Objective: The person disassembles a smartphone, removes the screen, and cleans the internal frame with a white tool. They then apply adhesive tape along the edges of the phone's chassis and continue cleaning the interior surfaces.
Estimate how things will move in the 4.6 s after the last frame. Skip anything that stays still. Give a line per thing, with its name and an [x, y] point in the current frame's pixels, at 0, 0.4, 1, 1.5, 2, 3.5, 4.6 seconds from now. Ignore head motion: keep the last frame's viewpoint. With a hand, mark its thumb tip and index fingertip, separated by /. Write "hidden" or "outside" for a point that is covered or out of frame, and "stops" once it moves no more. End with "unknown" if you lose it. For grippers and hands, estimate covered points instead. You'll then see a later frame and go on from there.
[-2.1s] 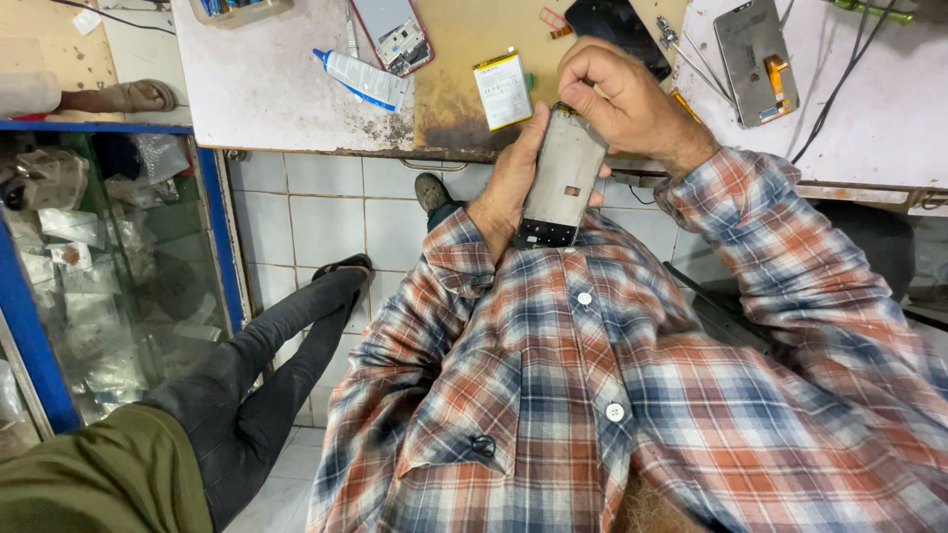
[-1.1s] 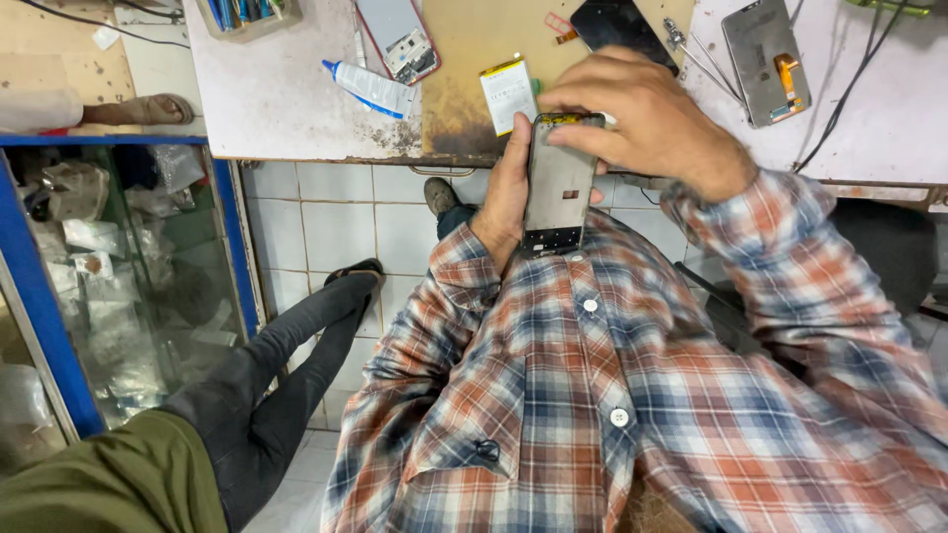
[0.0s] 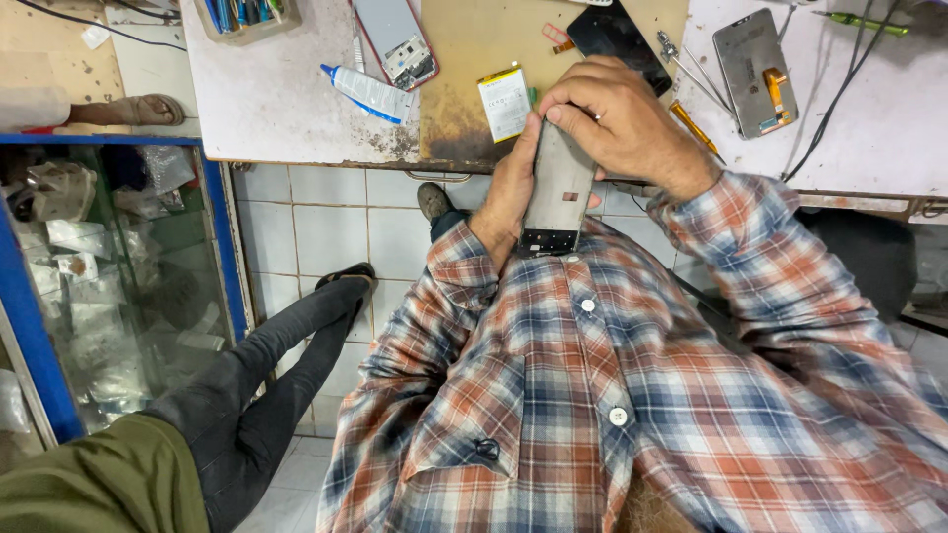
left hand: [528, 114]/[584, 130] [525, 115]/[583, 130] [527, 117]/[582, 127] [528, 120]/[583, 133] [525, 120]/[581, 132] [517, 119]/[579, 132] [505, 116]/[578, 129]

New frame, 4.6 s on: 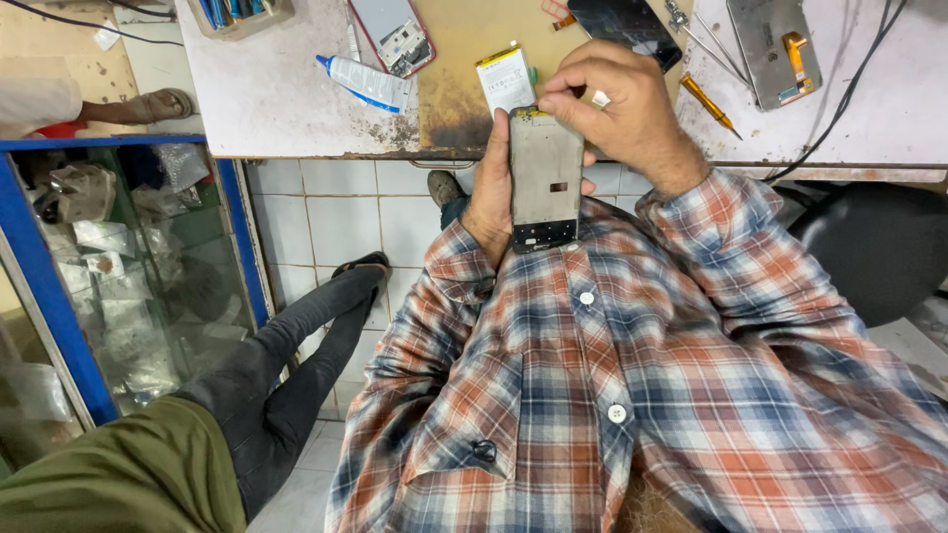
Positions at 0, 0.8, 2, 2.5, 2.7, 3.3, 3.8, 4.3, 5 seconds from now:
left hand: [492, 112]/[570, 121] [491, 111]/[572, 114] [495, 113]/[572, 121] [502, 110]/[575, 114] [500, 113]/[553, 82] [501, 113]/[554, 84] [498, 109]/[555, 86] [497, 108]/[556, 83] [494, 108]/[550, 88]
right hand: [548, 102]/[553, 88] [548, 121]/[556, 98] [550, 106]/[546, 85] [536, 106]/[542, 79] [554, 106]/[545, 78] [563, 103]/[549, 78] [556, 97]/[551, 76] [563, 107]/[563, 92] [555, 100]/[569, 93]

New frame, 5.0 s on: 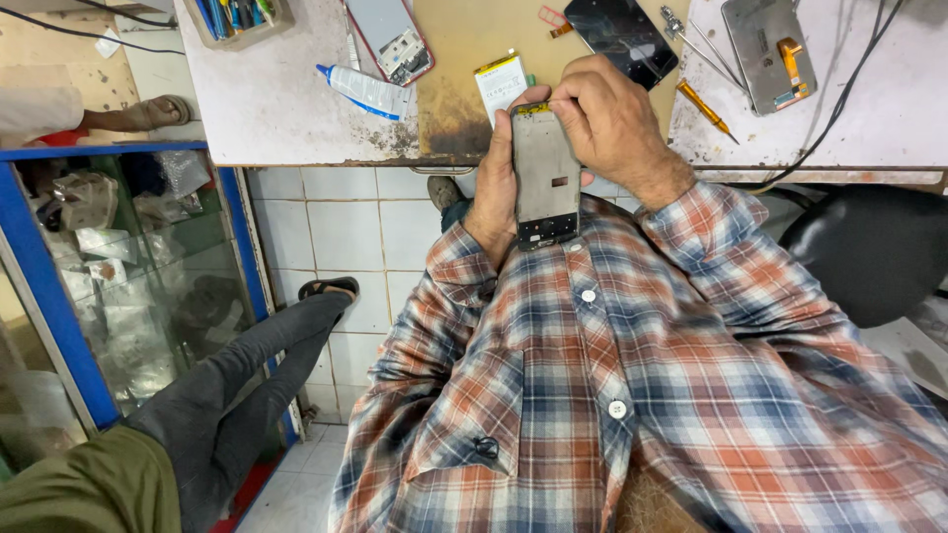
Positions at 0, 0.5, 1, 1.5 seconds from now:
right hand: [553, 103]/[567, 96] [605, 76]/[599, 80] [622, 142]/[633, 116] [579, 110]/[570, 96]

